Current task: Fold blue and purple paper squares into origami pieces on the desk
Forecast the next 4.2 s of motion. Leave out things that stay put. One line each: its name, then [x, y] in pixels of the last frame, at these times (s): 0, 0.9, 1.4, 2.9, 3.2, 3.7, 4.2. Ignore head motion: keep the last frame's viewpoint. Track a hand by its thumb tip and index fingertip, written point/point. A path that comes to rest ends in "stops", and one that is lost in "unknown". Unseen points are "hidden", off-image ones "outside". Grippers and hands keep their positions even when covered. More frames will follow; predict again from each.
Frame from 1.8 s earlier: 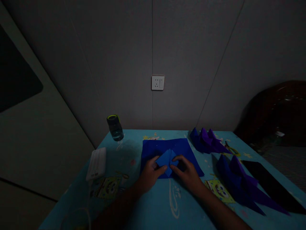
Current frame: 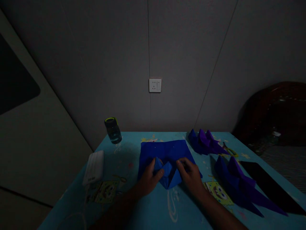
blue origami boat: [168, 174] [160, 161] [164, 168] [161, 168] [162, 166] [156, 167] [157, 165]
left hand: [163, 170]/[159, 159] [151, 157]/[147, 153] [161, 168]/[159, 161] [163, 169]/[163, 166] [167, 175]/[167, 169] [159, 162]/[162, 159] [154, 157]/[159, 156]
right hand: [176, 162]/[175, 166] [174, 165]/[171, 158] [168, 176]/[168, 162] [168, 171]/[168, 169] [168, 170]/[172, 175] [162, 172]/[163, 179] [164, 173]/[162, 181]

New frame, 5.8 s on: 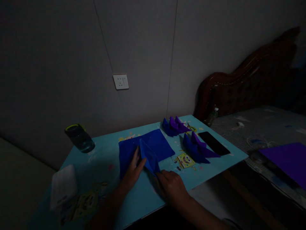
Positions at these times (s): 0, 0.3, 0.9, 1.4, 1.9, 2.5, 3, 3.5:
blue origami boat: [150, 159] [182, 153] [185, 153] stops
blue paper sheet: [145, 150] [145, 150] [145, 150] [145, 150] [145, 150] [135, 154] [133, 158] [133, 159]
right hand: [157, 178]/[156, 176] [188, 169]/[185, 169] [185, 187]/[180, 176] [163, 159]/[163, 154] [161, 162]/[163, 154] [157, 162]/[157, 157] [160, 161]/[157, 158] [159, 163]/[157, 161]

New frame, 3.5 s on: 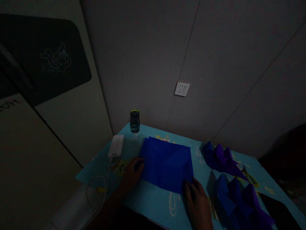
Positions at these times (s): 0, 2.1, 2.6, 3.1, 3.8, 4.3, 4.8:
blue paper sheet: [166, 163] [167, 181] [166, 191] [173, 207] [198, 188] [169, 194] [167, 181]
left hand: [142, 164]/[144, 160] [157, 183]/[143, 163] [153, 196]/[150, 188] [145, 189]/[146, 179] [155, 179]/[154, 170] [160, 187]/[162, 185] [154, 186]/[158, 183]
right hand: [186, 186]/[184, 182] [180, 207]/[182, 190] [185, 205]/[192, 189] [197, 205]/[189, 196] [209, 213]/[203, 202] outside/[166, 212] [177, 214]/[170, 206]

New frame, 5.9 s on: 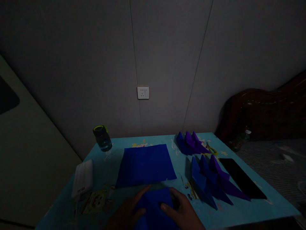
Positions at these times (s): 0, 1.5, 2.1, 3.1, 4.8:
blue paper sheet: [154, 208] [149, 209] [150, 209] [152, 213] [149, 156]
left hand: [144, 207]/[147, 186] [140, 200]/[151, 188] [142, 209]/[153, 198] outside/[152, 217] [137, 155]/[136, 154]
right hand: [161, 202]/[159, 187] [152, 222]/[147, 200] [153, 211]/[149, 195] [165, 229]/[157, 217] [163, 151]/[168, 153]

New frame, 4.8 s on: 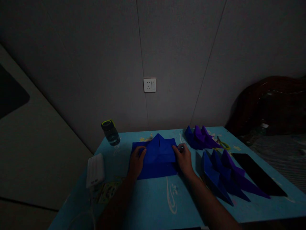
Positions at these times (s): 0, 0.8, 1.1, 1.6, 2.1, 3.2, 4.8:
blue paper sheet: [158, 151] [158, 151] [159, 150] [160, 149] [160, 151] [163, 151] [156, 146]
left hand: [146, 151]/[145, 150] [141, 152]/[144, 150] [145, 151]/[143, 146] [147, 152]/[145, 146] [143, 152]/[144, 151] [146, 158]/[147, 155] [143, 153]/[144, 145]
right hand: [174, 147]/[178, 148] [171, 150]/[169, 146] [173, 150]/[171, 149] [176, 148]/[174, 147] [174, 150]/[173, 149] [177, 150]/[177, 149] [173, 150]/[174, 145]

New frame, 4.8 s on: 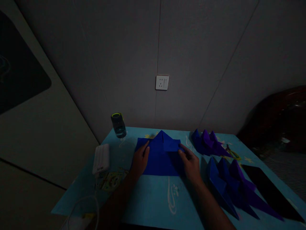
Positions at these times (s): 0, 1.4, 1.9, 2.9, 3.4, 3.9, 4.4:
blue paper sheet: [162, 143] [169, 145] [164, 148] [167, 148] stops
left hand: [149, 148]/[150, 141] [167, 164]/[169, 150] [154, 148]/[155, 146] [159, 155]/[158, 145] [154, 151]/[154, 144] [153, 152]/[156, 151] [154, 150]/[156, 154]

